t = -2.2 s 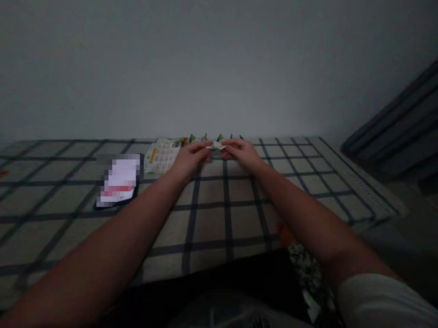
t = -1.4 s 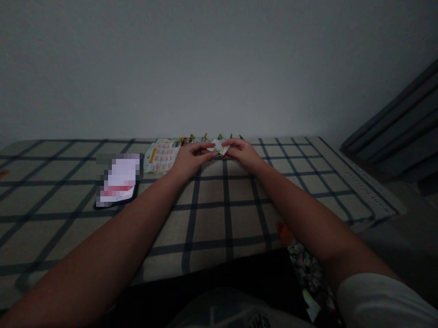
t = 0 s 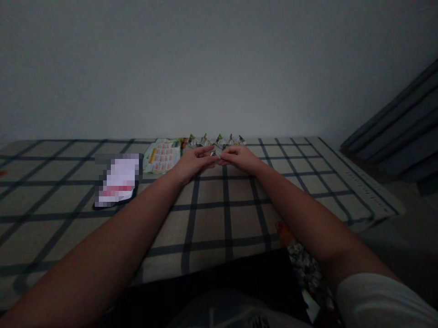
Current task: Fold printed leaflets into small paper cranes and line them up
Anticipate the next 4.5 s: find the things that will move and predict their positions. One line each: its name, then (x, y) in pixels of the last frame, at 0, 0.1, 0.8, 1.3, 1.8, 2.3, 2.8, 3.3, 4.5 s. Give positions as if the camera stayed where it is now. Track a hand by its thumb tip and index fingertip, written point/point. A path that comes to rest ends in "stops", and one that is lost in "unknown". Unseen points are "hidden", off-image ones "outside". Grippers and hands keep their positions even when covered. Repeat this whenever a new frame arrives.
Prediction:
left hand: (221, 159)/(216, 148) (220, 159)/(216, 148) (220, 158)/(216, 153) (221, 161)/(217, 159) (220, 155)/(215, 155) (220, 155)/(214, 156) (220, 154)/(214, 156) (218, 153)/(212, 155) (219, 151)/(210, 159)

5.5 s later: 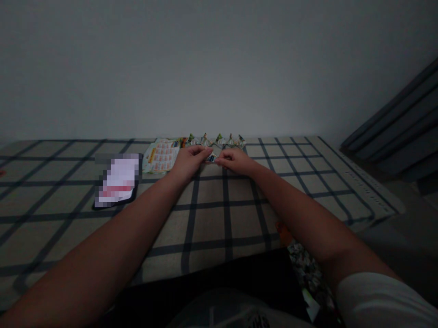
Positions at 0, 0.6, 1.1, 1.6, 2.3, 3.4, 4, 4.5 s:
left hand: (216, 149)/(211, 153) (208, 147)/(209, 152) (209, 147)/(209, 154) (220, 153)/(215, 159) (219, 151)/(218, 155) (221, 160)/(217, 150) (213, 154)/(215, 148) (218, 156)/(215, 147)
right hand: (213, 161)/(222, 165) (214, 162)/(222, 166) (214, 162)/(222, 166) (217, 155)/(222, 161) (217, 151)/(221, 154) (217, 157)/(214, 151) (218, 156)/(213, 150) (219, 155)/(214, 154)

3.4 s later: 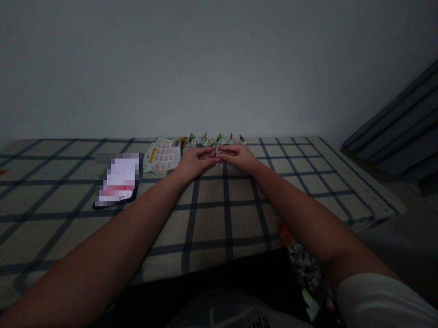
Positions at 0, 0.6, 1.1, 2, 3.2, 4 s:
left hand: (222, 160)/(218, 150) (214, 154)/(216, 148) (218, 156)/(216, 147) (224, 158)/(220, 160) (221, 154)/(219, 155) (222, 158)/(219, 160)
right hand: (217, 157)/(215, 151) (218, 156)/(213, 150) (219, 154)/(215, 154) (216, 157)/(221, 155) (217, 157)/(219, 156) (217, 152)/(224, 152)

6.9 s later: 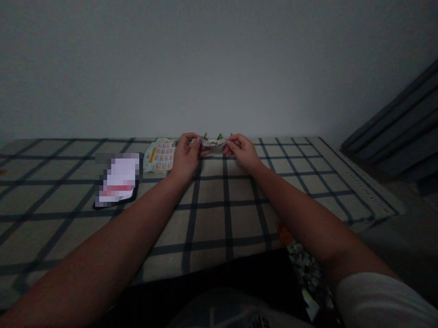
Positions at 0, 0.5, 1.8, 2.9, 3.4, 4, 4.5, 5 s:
folded printed leaflet paper: (214, 145) (213, 147) (213, 156) (215, 157) (217, 155) stops
left hand: (204, 137)/(199, 138) (209, 141)/(203, 142) (214, 152)/(214, 154) (222, 159)/(219, 156) (223, 159)/(219, 157) (220, 154)/(217, 156) stops
right hand: (224, 139)/(228, 142) (225, 149)/(219, 148) (215, 159)/(214, 161) (217, 158)/(217, 157) (216, 159)/(216, 146) (217, 152)/(224, 161) stops

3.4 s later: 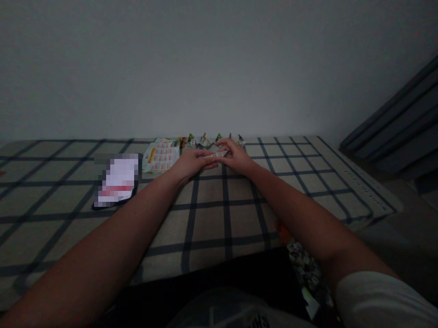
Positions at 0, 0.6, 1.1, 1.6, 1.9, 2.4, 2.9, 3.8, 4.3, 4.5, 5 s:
right hand: (215, 159)/(215, 146) (216, 152)/(222, 161) stops

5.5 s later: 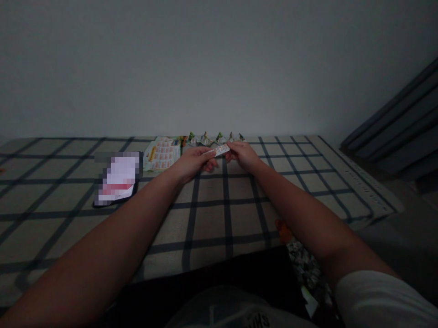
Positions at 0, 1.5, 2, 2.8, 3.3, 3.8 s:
folded printed leaflet paper: (220, 150) (218, 151) (216, 156) stops
left hand: (221, 152)/(218, 158) (218, 155)/(220, 147) (215, 157)/(214, 143) (214, 158)/(213, 151) stops
right hand: (222, 140)/(225, 152) (217, 147)/(222, 145) (216, 155)/(212, 147) (217, 157)/(216, 160) (218, 159)/(217, 161) (218, 158)/(220, 162)

